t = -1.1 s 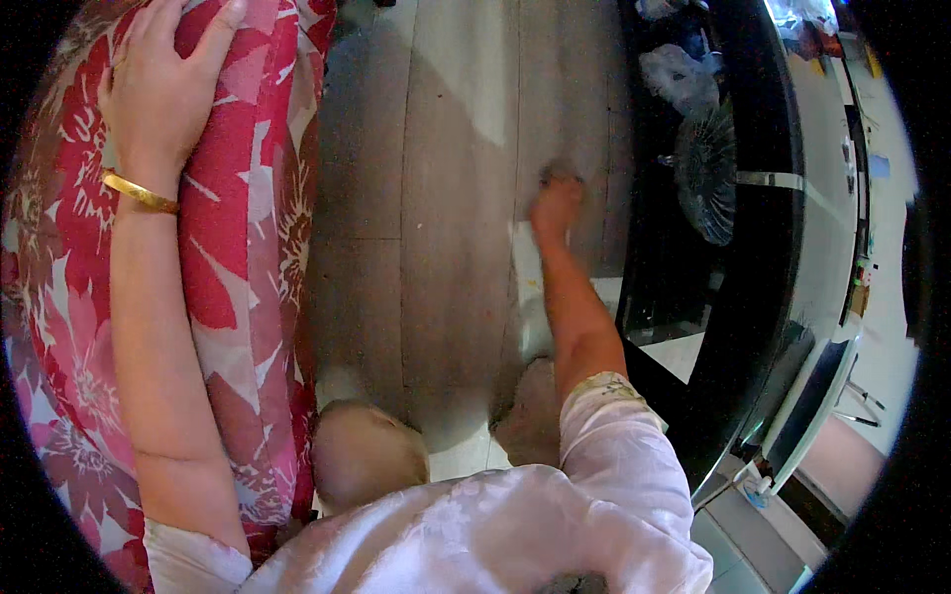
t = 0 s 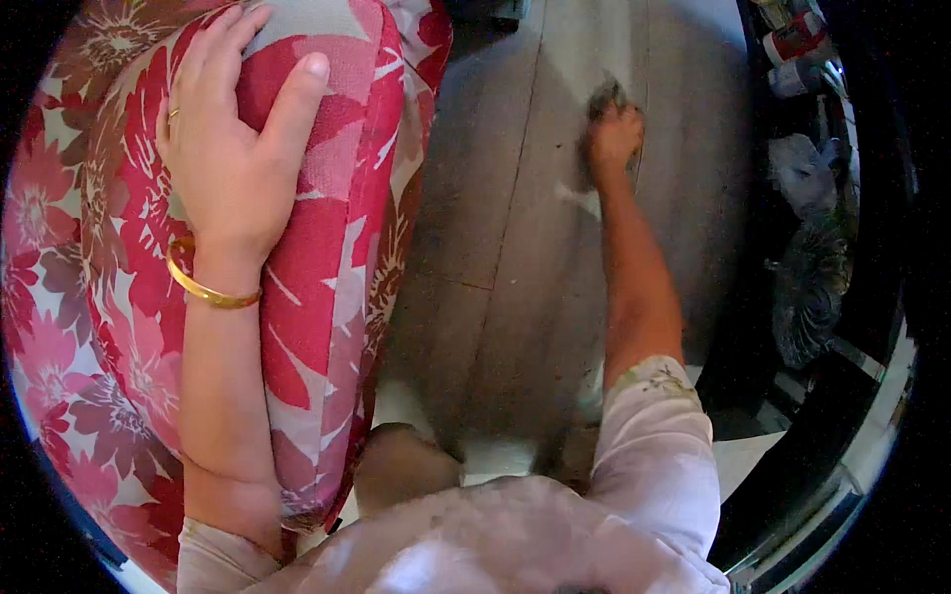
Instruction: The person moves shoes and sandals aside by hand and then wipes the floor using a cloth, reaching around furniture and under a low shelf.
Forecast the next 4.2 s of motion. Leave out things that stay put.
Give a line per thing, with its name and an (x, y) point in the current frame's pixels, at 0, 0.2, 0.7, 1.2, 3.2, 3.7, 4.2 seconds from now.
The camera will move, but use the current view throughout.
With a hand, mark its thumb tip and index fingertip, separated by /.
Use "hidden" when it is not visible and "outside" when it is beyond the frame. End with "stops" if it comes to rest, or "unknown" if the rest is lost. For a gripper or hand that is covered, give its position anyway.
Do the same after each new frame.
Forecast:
gray-brown cleaning cloth: (606, 104) (499, 170) (473, 90) (448, 148) (462, 322) (481, 285) (577, 317)
right hand: (586, 118)/(598, 106) (496, 202)/(498, 179) (463, 114)/(454, 95) (458, 153)/(439, 135) (465, 323)/(454, 316) (497, 304)/(485, 287) (581, 349)/(585, 321)

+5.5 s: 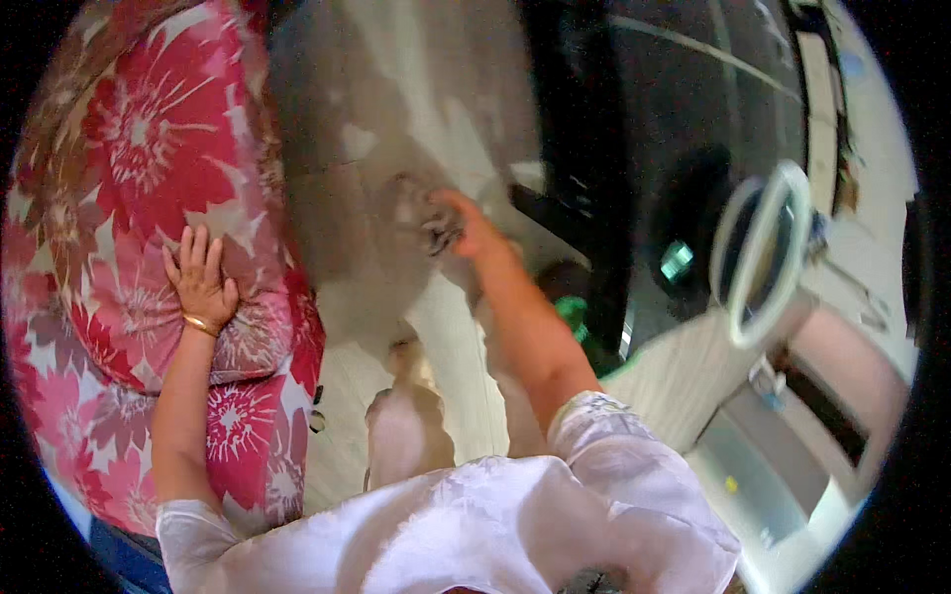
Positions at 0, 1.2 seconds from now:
gray-brown cleaning cloth: (426, 218) (757, 270)
left hand: (230, 271)/(220, 233) (444, 479)/(407, 458)
right hand: (443, 190)/(431, 191) (738, 331)/(742, 309)

